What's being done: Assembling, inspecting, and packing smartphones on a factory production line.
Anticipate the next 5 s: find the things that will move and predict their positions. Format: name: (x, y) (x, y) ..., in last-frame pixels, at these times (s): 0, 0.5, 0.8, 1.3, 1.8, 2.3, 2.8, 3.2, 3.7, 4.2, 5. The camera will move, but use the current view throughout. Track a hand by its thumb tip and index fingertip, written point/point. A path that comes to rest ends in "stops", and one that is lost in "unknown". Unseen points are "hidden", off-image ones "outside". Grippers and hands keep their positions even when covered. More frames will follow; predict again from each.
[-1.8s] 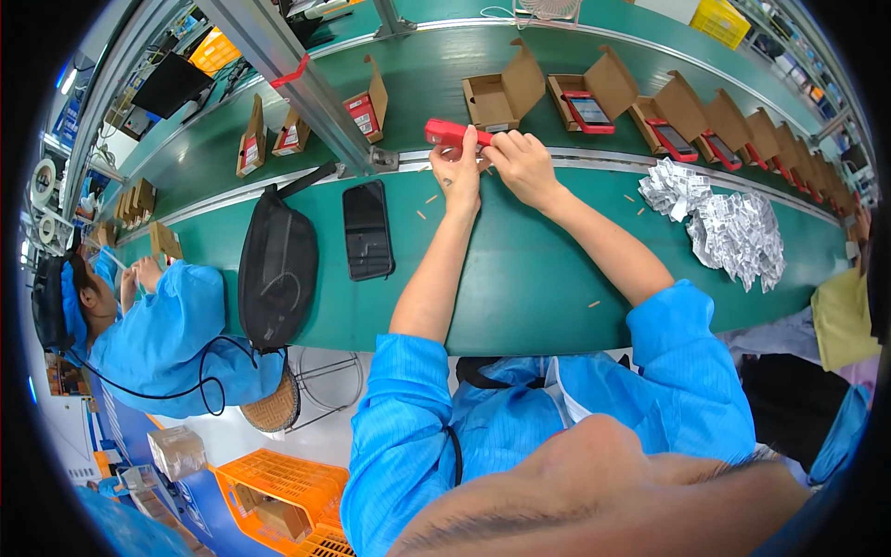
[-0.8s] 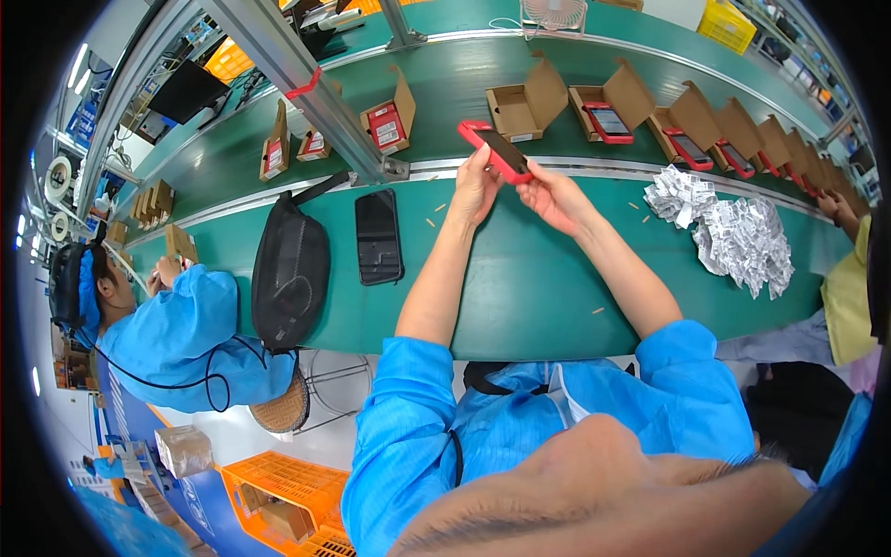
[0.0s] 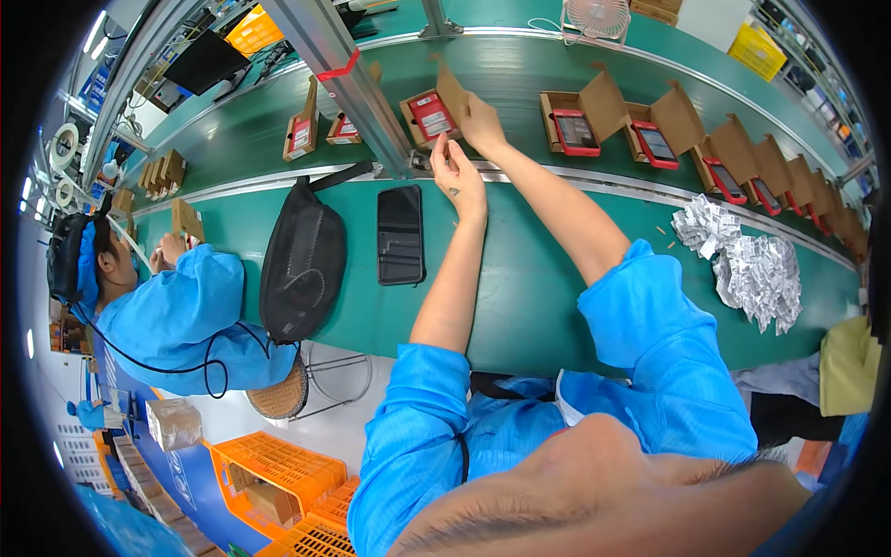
red smartphone: (432, 116) (468, 157) (481, 151) (485, 155) (485, 157) stops
open cardboard box: (439, 109) (485, 112) (617, 131) stops
left hand: (449, 143)/(442, 132) (438, 149)/(461, 133) (463, 142)/(462, 127) (488, 143)/(452, 143) (487, 144)/(450, 146) (482, 143)/(446, 149) (481, 144)/(446, 152) (483, 143)/(449, 150) (486, 142)/(448, 152) (490, 143)/(450, 151) (494, 142)/(451, 149)
right hand: (454, 107)/(461, 97) (502, 133)/(496, 115) (524, 132)/(523, 129) (522, 181)/(516, 178) (517, 171)/(511, 170) (509, 177)/(507, 175) (516, 173)/(514, 167) (518, 172)/(518, 164) (522, 175)/(511, 159) stops

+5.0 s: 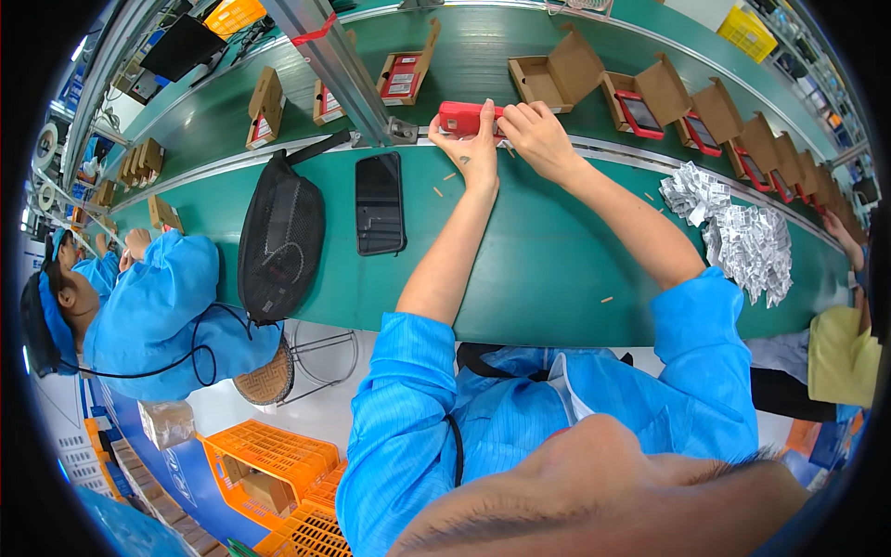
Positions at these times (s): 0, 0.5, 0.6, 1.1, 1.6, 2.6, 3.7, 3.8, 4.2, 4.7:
red smartphone: (476, 118) (516, 117) (517, 120) (574, 136) (587, 97) (622, 101) stops
red smartphone: (401, 77) (401, 77) (401, 77) (401, 77) (401, 77) (469, 105) (476, 111) (480, 110) (484, 109) (510, 120)
open cardboard box: (409, 70) (409, 70) (409, 70) (409, 70) (409, 70) (518, 59) (550, 75) stops
white peeled label: hidden hidden hidden hidden hidden hidden (492, 132) (495, 131) (567, 151) hidden
left hand: (489, 105)/(443, 112) (514, 114)/(473, 107) (503, 110)/(478, 107) (521, 124)/(545, 109) (517, 116)/(521, 108) (427, 112)/(454, 98) (477, 105)/(458, 110) (480, 106)/(460, 110) (475, 107)/(468, 104) (478, 112)/(517, 104)
right hand: (512, 133)/(506, 122) (526, 164)/(526, 156) (537, 196)/(540, 189) (665, 165)/(675, 156) (599, 107)/(584, 116) (531, 77)/(531, 69) (499, 125)/(496, 127) (501, 127)/(498, 128) (575, 162)/(577, 167) (628, 149)/(633, 149)

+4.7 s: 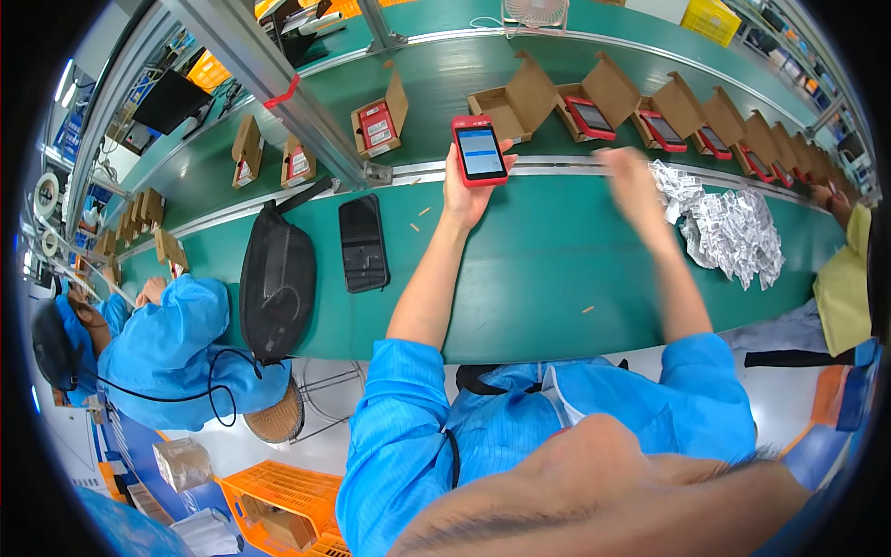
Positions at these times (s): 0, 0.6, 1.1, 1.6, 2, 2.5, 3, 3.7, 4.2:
red smartphone: (479, 150) (532, 120) stops
red smartphone: (376, 125) (376, 125) (379, 119) (429, 141) (420, 139) (417, 146) (414, 147) (399, 149) (432, 157)
open cardboard box: (383, 116) (383, 116) (379, 108) (473, 86) (447, 108) stops
white peeled label: hidden hidden hidden hidden hidden (463, 163) (463, 163) (520, 181) hidden
left hand: (457, 145)/(493, 132) (418, 150)/(434, 138) (405, 149)/(401, 139) (390, 152)/(414, 135) (435, 139)/(429, 142) (441, 138)/(433, 144) (443, 137)/(431, 145) (418, 143)/(433, 140) (430, 140)/(477, 128)
right hand: (605, 160)/(611, 159) (505, 153)/(512, 174) (422, 125)/(424, 116) (476, 94)/(478, 98) (490, 151)/(487, 147) (472, 156)/(467, 155) (471, 157)/(471, 157) (525, 189)/(530, 195) (580, 156)/(586, 163)

